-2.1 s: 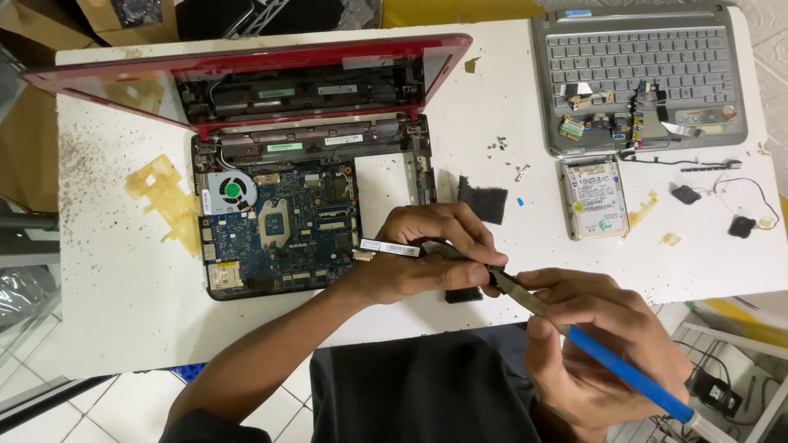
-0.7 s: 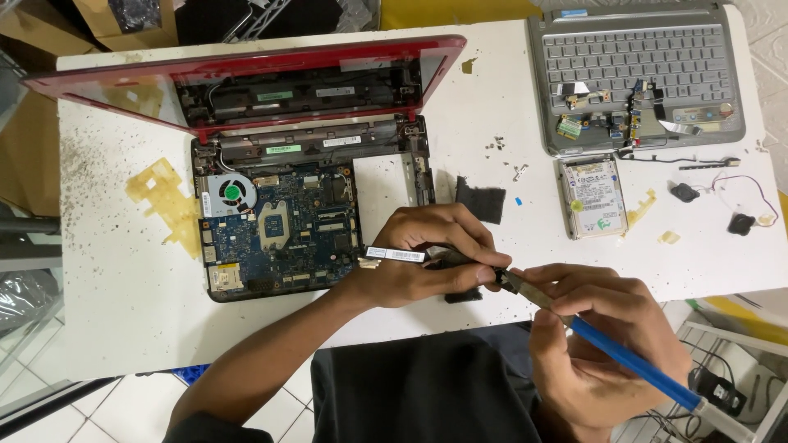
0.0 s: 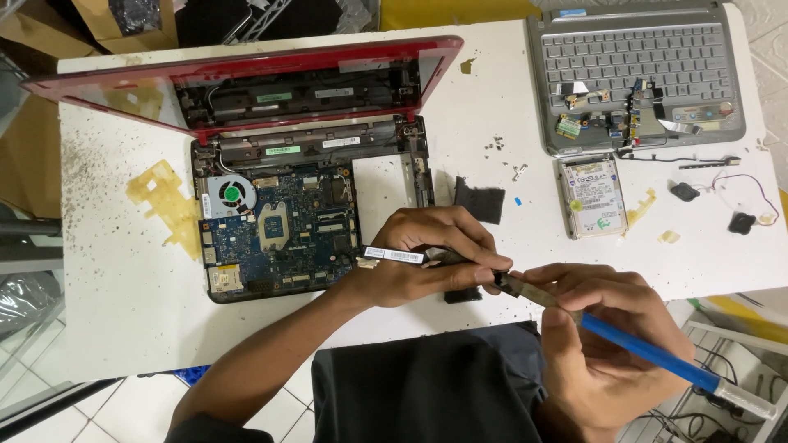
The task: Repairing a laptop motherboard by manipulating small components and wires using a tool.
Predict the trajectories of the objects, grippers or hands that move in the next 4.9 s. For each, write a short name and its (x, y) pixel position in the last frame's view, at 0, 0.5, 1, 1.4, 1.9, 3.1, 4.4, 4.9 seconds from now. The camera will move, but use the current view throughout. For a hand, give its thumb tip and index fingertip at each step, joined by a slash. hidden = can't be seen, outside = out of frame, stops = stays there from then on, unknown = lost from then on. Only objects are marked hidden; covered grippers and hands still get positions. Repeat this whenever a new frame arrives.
blue-handled craft knife: (638, 346) (600, 251) (530, 253) stops
ribbon cable assembly with white label: (440, 256) (442, 253) (446, 238) (439, 225) (438, 232) (442, 241) stops
small black sponge piece: (463, 295) (463, 295) (463, 295) (467, 296) (503, 248) (510, 261) (577, 272) (572, 283)
left hand: (487, 278)/(502, 259) (486, 278)/(504, 258) (487, 253)/(503, 239) (482, 234)/(496, 221) (479, 244)/(495, 228) (486, 250)/(497, 243) (476, 267)/(488, 255) (468, 256)/(481, 241)
right hand: (552, 297)/(563, 300) (570, 256)/(570, 292) (521, 266)/(544, 290) (469, 309)/(463, 287) (520, 258)/(514, 256) (535, 260)/(513, 245) (604, 274)/(580, 257) (600, 270)/(571, 262)

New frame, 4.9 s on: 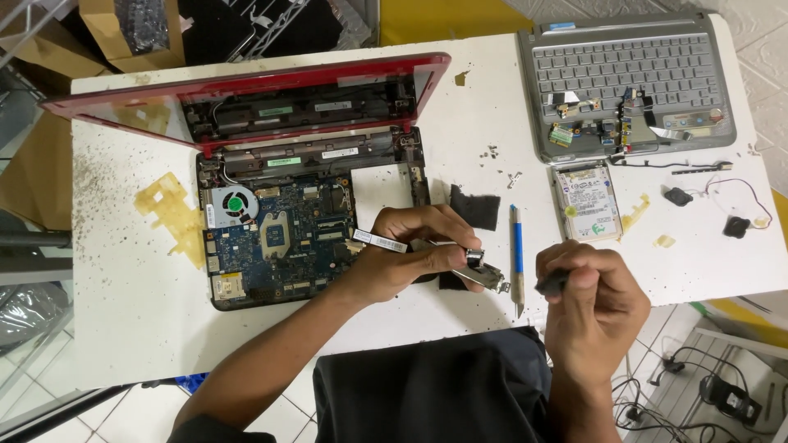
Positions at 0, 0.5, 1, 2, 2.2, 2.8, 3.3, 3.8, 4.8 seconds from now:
ribbon cable assembly with white label: (430, 245) (430, 248) (430, 234) (441, 225) (441, 227) (443, 236) (451, 244) stops
small black sponge piece: (553, 283) (535, 266) (480, 285) (540, 251) (494, 242) (487, 248) (468, 236) (478, 253) (467, 261)
left hand: (458, 261)/(471, 246) (470, 276)/(479, 258) (469, 263)/(469, 220) (482, 261)/(470, 226) (486, 263)/(469, 223) (484, 285)/(467, 233) (486, 301)/(477, 228) (481, 289)/(465, 218) (475, 289)/(459, 220)
right hand: (585, 273)/(558, 266) (547, 278)/(547, 261) (496, 292)/(491, 287) (557, 253)/(551, 246) (506, 248)/(510, 237) (482, 246)/(490, 246) (461, 242)/(464, 234) (479, 249)/(479, 250) (472, 243)/(469, 247)

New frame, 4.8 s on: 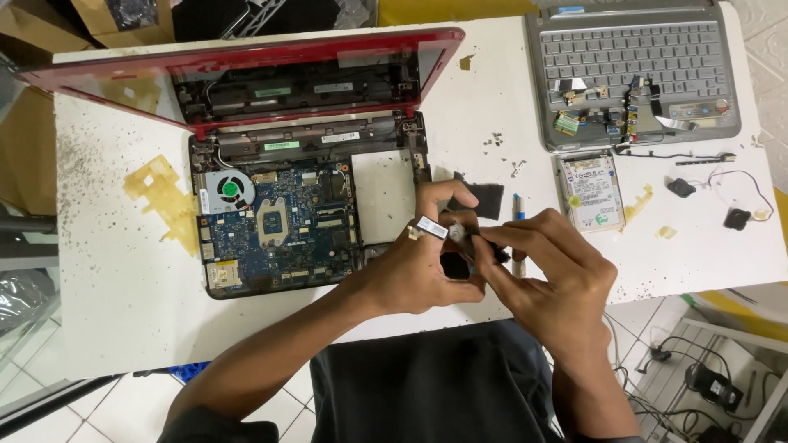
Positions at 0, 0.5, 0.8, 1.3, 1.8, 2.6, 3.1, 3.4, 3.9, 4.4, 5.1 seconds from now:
ribbon cable assembly with white label: (457, 233) (456, 233) (455, 231) (456, 234) (453, 223) (457, 232) (456, 234) (448, 216) (453, 220) stops
small black sponge piece: (490, 247) (481, 240) (488, 246) (481, 239) (509, 257) (497, 249) (478, 229) (512, 224) (500, 240) (494, 239) (508, 215)
left hand: (483, 278)/(469, 206) (490, 285)/(471, 213) (486, 273)/(466, 207) (497, 294)/(480, 217) (482, 262)/(461, 200) (479, 265)/(465, 210) (478, 281)/(478, 239) (480, 261)/(447, 187) (483, 258)/(454, 189) (473, 257)/(450, 192) (476, 263)/(450, 178)
right hand: (482, 231)/(480, 235) (475, 225)/(472, 231) (485, 230)/(478, 236) (475, 227)/(471, 234) (499, 258)/(507, 254) (488, 239)/(487, 240) (469, 216)/(469, 216) (518, 224)/(519, 221) (497, 240)/(503, 239) (481, 231)/(485, 230) (515, 211)/(517, 212)

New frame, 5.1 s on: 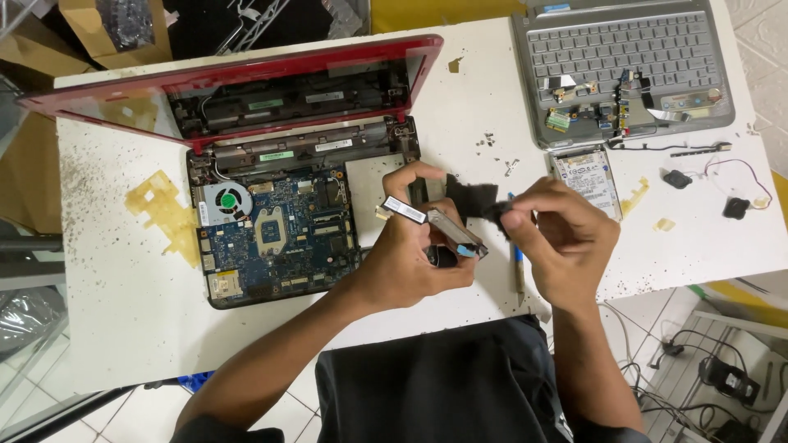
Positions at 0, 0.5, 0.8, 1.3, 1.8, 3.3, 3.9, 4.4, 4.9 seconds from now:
ribbon cable assembly with white label: (445, 224) (443, 222) (439, 218) (445, 224) (444, 221) (434, 208) (433, 212) (437, 221) (445, 235)
small black sponge piece: (497, 213) (493, 239) (489, 240) (484, 237) (489, 243) (492, 219) (486, 237) (474, 234) (461, 206)
left hand: (469, 262)/(439, 179) (470, 260)/(439, 183) (465, 256)/(437, 183) (472, 267)/(448, 190) (471, 261)/(445, 190) (464, 248)/(430, 172) (462, 249)/(428, 177) (462, 255)/(440, 187) (468, 276)/(457, 196)
right hand: (505, 209)/(506, 211) (489, 239)/(492, 240) (475, 236)/(482, 234) (472, 229)/(474, 228) (487, 244)/(490, 245) (497, 218)/(500, 219) (473, 230)/(476, 234) (461, 222)/(462, 231) (455, 208)/(459, 210)

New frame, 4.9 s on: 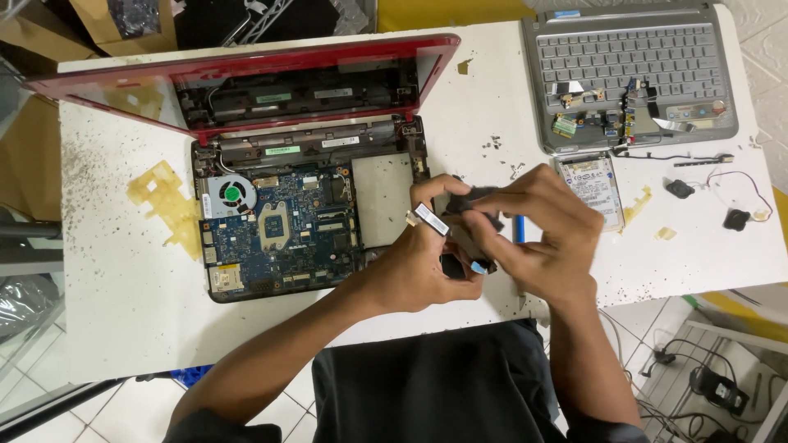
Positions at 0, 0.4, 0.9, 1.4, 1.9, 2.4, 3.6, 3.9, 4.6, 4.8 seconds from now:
ribbon cable assembly with white label: (454, 235) (441, 204) (443, 205) (444, 204) (432, 207) (435, 209) (428, 211) (429, 216) (437, 216) (437, 216)
small black sponge piece: (473, 207) (534, 226) (502, 231) (506, 242) (497, 252) (504, 245) (501, 238) (507, 241) (514, 243) (516, 243)
left hand: (476, 277)/(469, 196) (482, 248)/(454, 182) (486, 226)/(464, 207) (502, 239)/(468, 202) (501, 223)/(455, 205) (496, 225)/(458, 208) (490, 222)/(449, 209) (490, 223)/(450, 213) (495, 225)/(455, 214) (495, 226)/(456, 213)
right hand: (467, 208)/(471, 211) (541, 216)/(546, 219) (499, 230)/(511, 219) (515, 229)/(505, 221) (496, 249)/(495, 239) (496, 243)/(502, 236) (489, 231)/(492, 217) (489, 228)/(488, 228) (497, 224)/(491, 233) (492, 229)/(493, 238)

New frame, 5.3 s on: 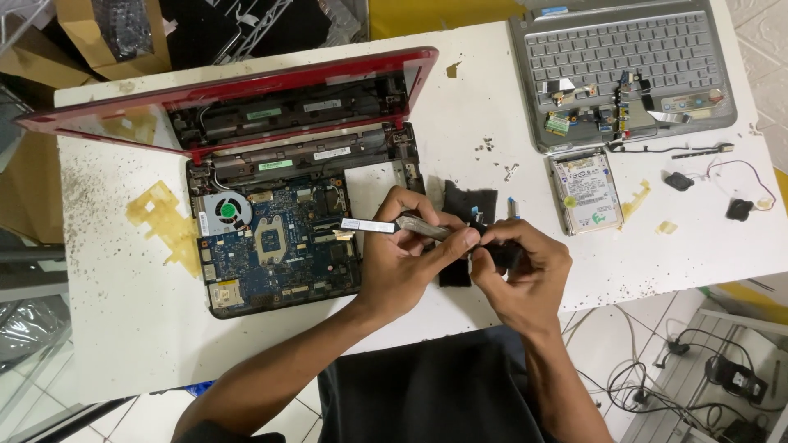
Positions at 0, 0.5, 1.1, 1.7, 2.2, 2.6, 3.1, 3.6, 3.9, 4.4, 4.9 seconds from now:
ribbon cable assembly with white label: (417, 225) (418, 230) (417, 229) (418, 220) (478, 243) (464, 232) (458, 229) (458, 233) (459, 232) (452, 227) (455, 237)
small black sponge piece: (499, 253) (501, 247) (502, 248) (497, 230) (527, 226) (515, 225) (502, 219) (492, 230) (494, 223) (505, 221) (483, 239)
left hand: (473, 235)/(436, 223) (476, 239)/(438, 227) (478, 238)/(440, 226) (461, 226)/(436, 216) (478, 250)/(480, 223) (477, 246)/(467, 235) (464, 226)/(466, 227) (465, 229)/(467, 231) (465, 230)/(468, 231) (460, 221)/(462, 226) (463, 226)/(459, 238)
right hand: (472, 242)/(478, 246) (485, 236)/(479, 245) (487, 236)/(479, 245) (470, 225)/(473, 217) (505, 227)/(503, 228) (507, 228)/(511, 217) (491, 226)/(499, 208) (476, 235)/(494, 219) (475, 229)/(498, 215) (495, 224)/(500, 213) (457, 243)/(460, 244)

